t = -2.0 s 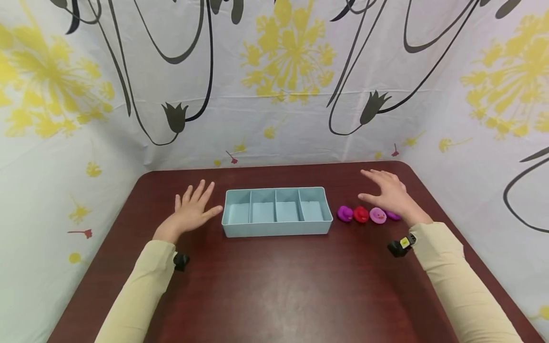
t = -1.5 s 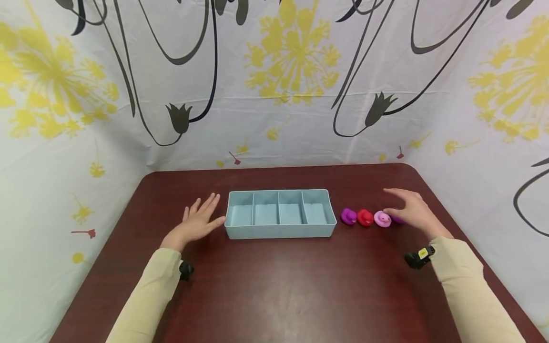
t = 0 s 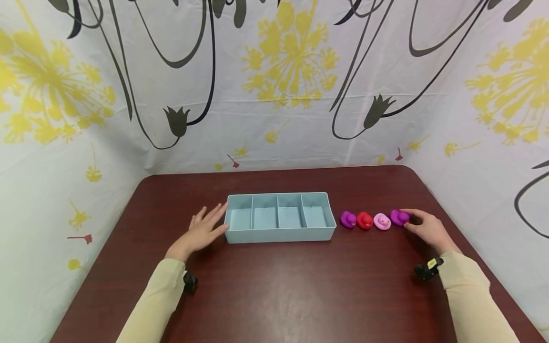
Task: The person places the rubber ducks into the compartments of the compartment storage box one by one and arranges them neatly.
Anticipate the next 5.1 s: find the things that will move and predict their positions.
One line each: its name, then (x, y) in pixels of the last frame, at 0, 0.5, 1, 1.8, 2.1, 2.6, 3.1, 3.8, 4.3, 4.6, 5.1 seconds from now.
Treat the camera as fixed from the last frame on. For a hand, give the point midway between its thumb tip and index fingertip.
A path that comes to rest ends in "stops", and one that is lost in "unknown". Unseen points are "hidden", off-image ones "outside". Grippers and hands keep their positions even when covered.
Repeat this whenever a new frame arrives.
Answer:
purple rubber duck: (400, 218) (400, 216) (391, 207) (373, 200) (363, 197) (347, 192) (329, 191) (311, 190) (295, 190) (283, 191) (261, 197)
right hand: (407, 218) (407, 216) (399, 209) (380, 201) (370, 199) (353, 193) (336, 192) (319, 191) (302, 191) (290, 192) (268, 197)

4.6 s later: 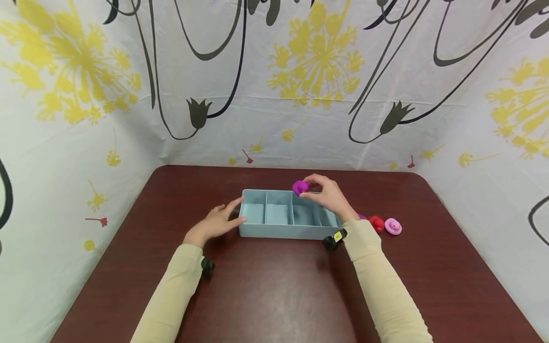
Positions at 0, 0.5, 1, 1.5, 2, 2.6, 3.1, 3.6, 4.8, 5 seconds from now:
purple rubber duck: (300, 189) (279, 192) (262, 198) (256, 205) (253, 209) (253, 210) stops
right hand: (306, 191) (284, 194) (266, 200) (260, 207) (257, 211) (258, 212) (258, 214) (259, 215) (260, 209) (261, 208)

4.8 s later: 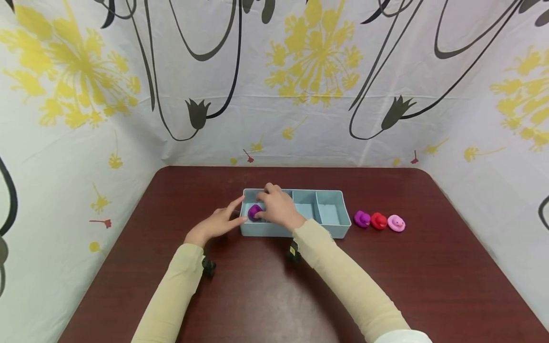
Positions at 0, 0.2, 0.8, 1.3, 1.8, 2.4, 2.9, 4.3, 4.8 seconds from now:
right hand: (261, 208) (262, 207) (268, 204) (273, 203) (277, 201) (290, 199) (304, 199) (352, 198) (383, 207)

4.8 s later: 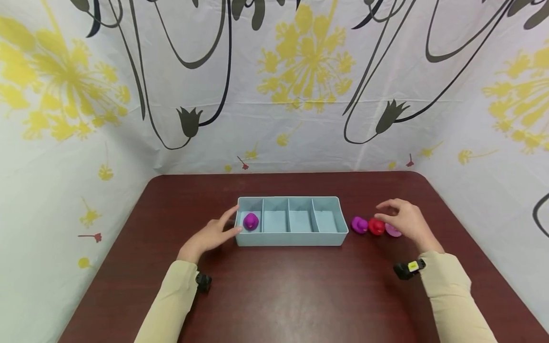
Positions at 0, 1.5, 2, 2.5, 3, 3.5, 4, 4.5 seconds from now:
pink rubber duck: (393, 230) (393, 227) (396, 222) (391, 215) (380, 213) (365, 210) (345, 207) (321, 209)
right hand: (380, 213) (398, 227) (402, 222) (397, 215) (386, 213) (372, 211) (351, 207) (327, 209)

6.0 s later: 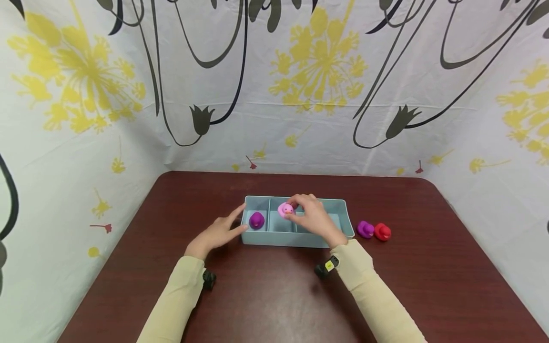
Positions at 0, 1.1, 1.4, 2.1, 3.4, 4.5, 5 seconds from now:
pink rubber duck: (287, 211) (278, 219) stops
right hand: (290, 212) (284, 217) (285, 220) (283, 220) (294, 211) (316, 211) (329, 211)

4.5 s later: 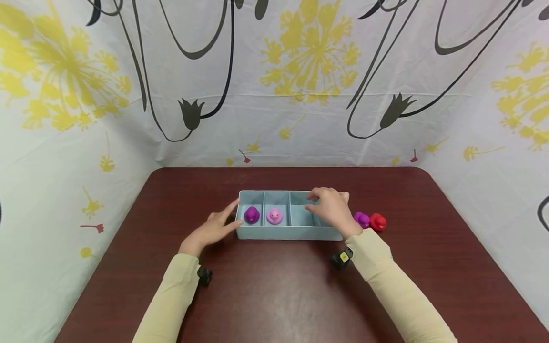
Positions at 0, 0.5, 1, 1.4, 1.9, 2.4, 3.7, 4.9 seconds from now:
red rubber duck: (378, 222) (378, 222) (378, 222) (378, 222) (378, 222) (378, 221) (379, 216) (361, 200)
right hand: (311, 203) (324, 203) (342, 204) (361, 210) (374, 215) (383, 221) (385, 217) (365, 201)

